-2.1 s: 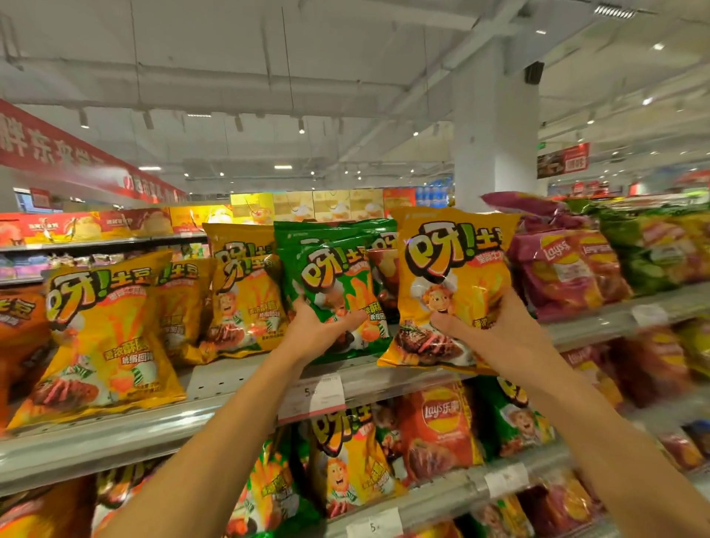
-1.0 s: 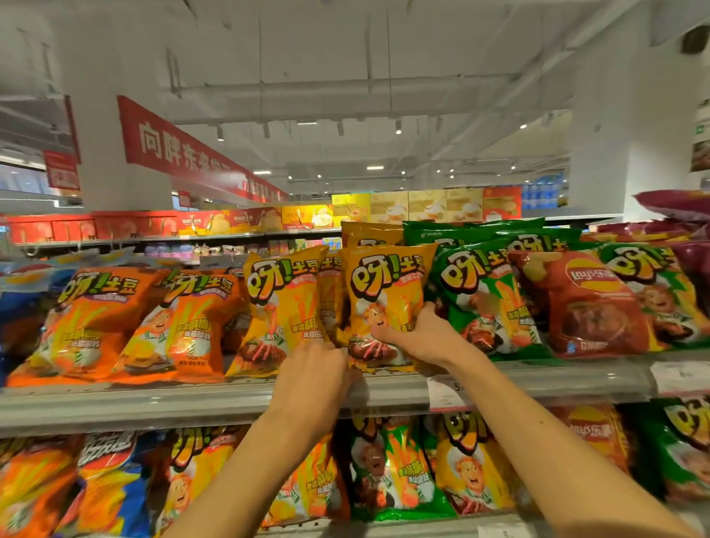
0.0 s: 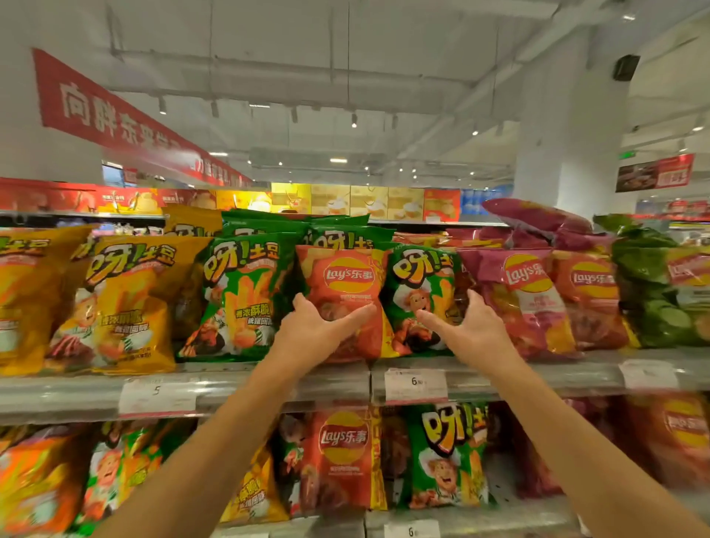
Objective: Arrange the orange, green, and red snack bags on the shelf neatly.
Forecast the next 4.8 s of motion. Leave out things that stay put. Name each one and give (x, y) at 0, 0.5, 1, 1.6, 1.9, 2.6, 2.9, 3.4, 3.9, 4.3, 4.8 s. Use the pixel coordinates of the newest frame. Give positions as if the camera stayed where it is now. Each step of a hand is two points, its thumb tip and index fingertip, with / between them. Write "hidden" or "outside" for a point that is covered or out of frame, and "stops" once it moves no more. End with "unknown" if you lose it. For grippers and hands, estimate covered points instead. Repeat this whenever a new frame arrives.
red Lay's chip bag: (344, 302) (352, 298) (348, 286) (434, 296) stops
green Ya! potato snack bag: (424, 300) (420, 296) (429, 275) (561, 299) (553, 296) (346, 281) (336, 294) stops
pink Lay's chip bag: (524, 302) (524, 302) (524, 302) (524, 302) (524, 302) (524, 302) (524, 302) (524, 302) (524, 302) (549, 296) (547, 299)
left hand: (375, 303)/(299, 289) (374, 312)/(327, 300) (364, 308)/(321, 286) (460, 314)/(404, 293) (461, 311)/(397, 290) (309, 356)/(297, 354) (309, 356)/(294, 357) (360, 341)/(351, 348) (555, 313)/(503, 288) (582, 310)/(479, 289) (573, 310)/(474, 289)
right hand: (415, 311)/(467, 290) (397, 311)/(421, 308) (411, 294)/(455, 284) (536, 318)/(559, 303) (530, 320)/(552, 302) (324, 299)/(373, 288) (308, 311)/(357, 305) (365, 304)/(388, 290) (622, 302)/(635, 295) (578, 308)/(593, 290) (571, 308)/(599, 282)

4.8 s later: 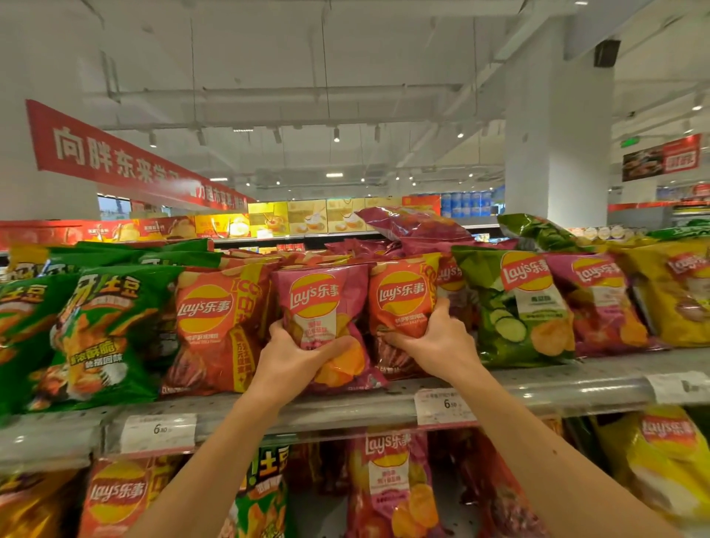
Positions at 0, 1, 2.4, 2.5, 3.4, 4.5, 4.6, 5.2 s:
pink Lay's chip bag: (322, 325) (319, 317) (413, 313) stops
red Lay's chip bag: (405, 314) (438, 301) (527, 300) (490, 297) (298, 325) (473, 317) stops
left hand: (350, 336)/(286, 313) (334, 322)/(291, 319) (416, 311)/(379, 320) (377, 326)/(357, 353) (291, 388)/(272, 391) (597, 312)/(482, 316) (590, 316)/(502, 323) (583, 322)/(514, 319)
right hand: (382, 330)/(434, 296) (421, 315)/(459, 293) (498, 327)/(557, 276) (462, 323)/(521, 273) (282, 346)/(351, 310) (599, 315)/(619, 308) (590, 312)/(600, 308) (585, 310)/(616, 296)

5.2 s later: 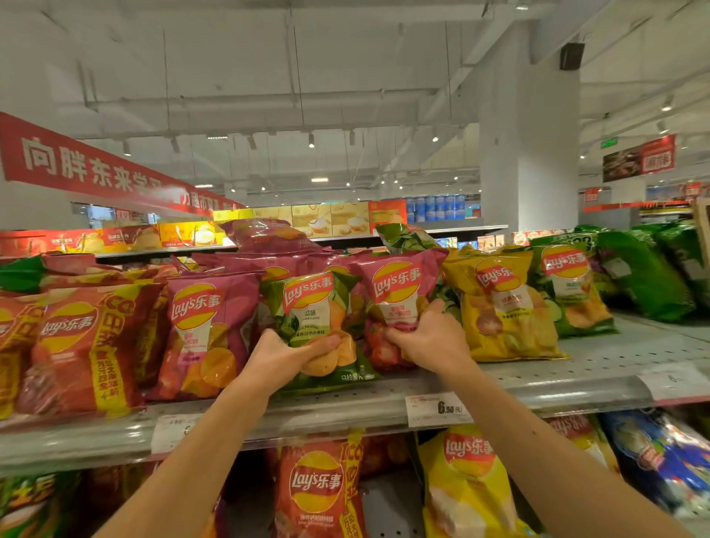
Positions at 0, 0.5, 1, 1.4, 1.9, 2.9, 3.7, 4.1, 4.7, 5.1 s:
green Lay's cucumber chip bag: (316, 329) (388, 309) (406, 309) stops
pink Lay's chip bag: (399, 307) (526, 296) (523, 316) (387, 287) (312, 323) stops
yellow Lay's chip bag: (501, 305) (501, 305) (501, 305) (501, 305) (501, 305) (501, 305) (499, 306) (550, 299) (595, 295) (595, 295)
green Lay's cucumber chip bag: (569, 288) (569, 288) (569, 288) (569, 288) (569, 288) (569, 288) (580, 287) outside outside (551, 300)
left hand: (339, 341)/(311, 336) (417, 326)/(361, 310) (436, 325)/(367, 307) (313, 371)/(287, 377) (283, 387)/(264, 384) (522, 330)/(473, 305) (533, 320)/(452, 316) (574, 311)/(499, 301) (546, 304)/(526, 310) (537, 371)/(499, 376)
right hand: (379, 326)/(428, 309) (493, 319)/(535, 297) (495, 340)/(536, 309) (360, 312)/(411, 283) (284, 345)/(339, 327) (603, 315)/(602, 313) (564, 314)/(577, 291) (698, 308)/(703, 288) (690, 313)/(681, 286) (522, 329)/(543, 302)

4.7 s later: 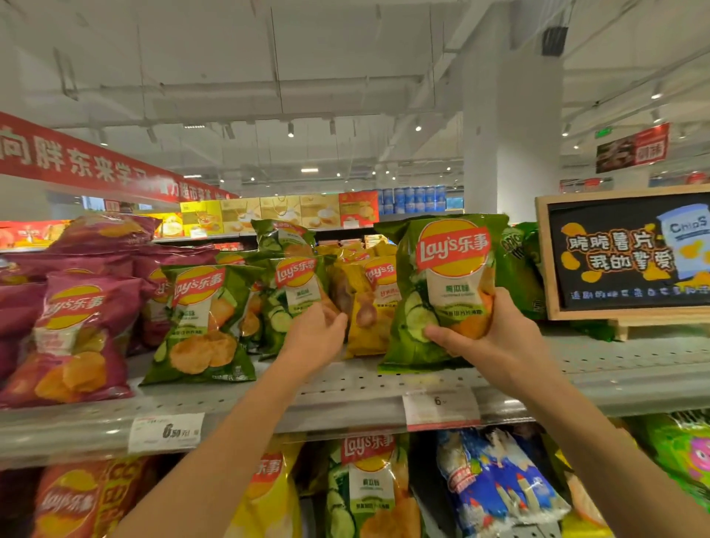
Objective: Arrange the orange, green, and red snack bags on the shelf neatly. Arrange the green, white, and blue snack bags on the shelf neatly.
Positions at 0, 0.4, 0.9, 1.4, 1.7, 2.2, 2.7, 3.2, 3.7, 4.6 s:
green Lay's cucumber chip bag: (446, 291) (306, 312) (277, 317) (307, 330) hidden hidden hidden hidden hidden hidden
left hand: (350, 312)/(337, 318) (283, 391)/(245, 396) (284, 389)/(255, 383) (511, 425)/(505, 423) outside outside outside outside outside outside
right hand: (426, 331)/(464, 297) (289, 342)/(345, 310) (263, 351)/(330, 316) (642, 445)/(657, 426) outside unknown

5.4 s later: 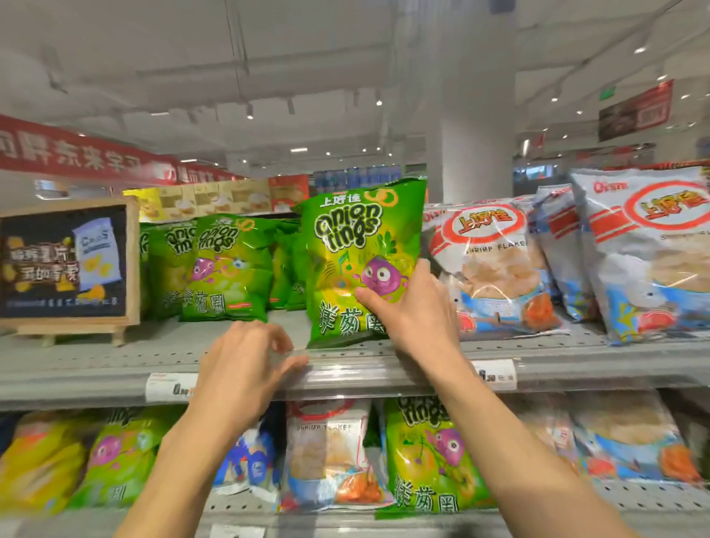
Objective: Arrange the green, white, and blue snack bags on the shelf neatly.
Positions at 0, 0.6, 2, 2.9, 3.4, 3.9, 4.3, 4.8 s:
green onion rings bag: (361, 261) (359, 276) stops
white shrimp flakes bag: (331, 455) (331, 455) (328, 448) (354, 442) (430, 442) (435, 444) stops
green onion rings bag: (430, 455) (430, 455) (428, 448) (514, 459) (584, 499) (439, 496) (323, 464) (329, 454)
left hand: (313, 355)/(290, 353) (311, 361)/(300, 349) (344, 472)/(299, 430) (371, 451)/(327, 439) (455, 460)/(391, 443) (340, 489)/(325, 488) (216, 518)/(215, 520) (216, 512)/(218, 515)
right hand: (354, 287)/(403, 274) (383, 304)/(425, 271) (412, 460)/(452, 443) (490, 472)/(533, 462) (553, 533)/(593, 510) outside/(451, 488) (280, 480)/(341, 467) (301, 462)/(347, 441)

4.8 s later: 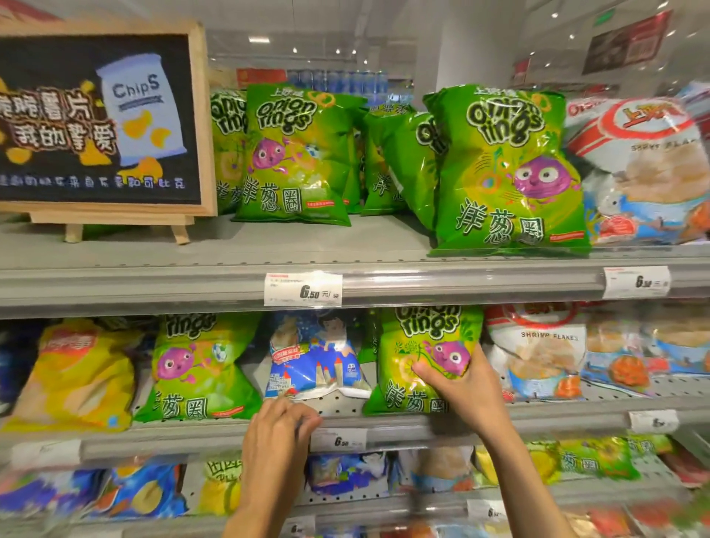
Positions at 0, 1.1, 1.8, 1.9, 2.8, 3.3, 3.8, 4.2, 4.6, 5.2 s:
green onion rings bag: (200, 366) (200, 366) (207, 368) (205, 368) (258, 363) (300, 363) (315, 362) (278, 363) (286, 361) (286, 361)
blue Lonely God snack bag: (314, 355) (314, 355) (303, 356) (303, 356) (379, 378) (431, 397) (426, 408) (333, 403) (178, 382) (163, 366)
left hand: (320, 416)/(320, 419) (304, 402)/(304, 399) (194, 376)/(180, 348) (194, 375)/(195, 354) (259, 375)/(246, 354) (304, 373)/(290, 353) (329, 378)/(319, 357) (290, 356)/(276, 358) (101, 422)/(78, 419) (65, 447)/(45, 439)
right hand: (413, 368)/(443, 349) (413, 384)/(438, 359) (305, 358)/(343, 350) (298, 356)/(330, 355) (360, 408)/(402, 392) (405, 449)/(448, 417) (397, 466)/(443, 432) (306, 463)/(360, 425) (156, 414)/(220, 387) (158, 379)/(203, 360)

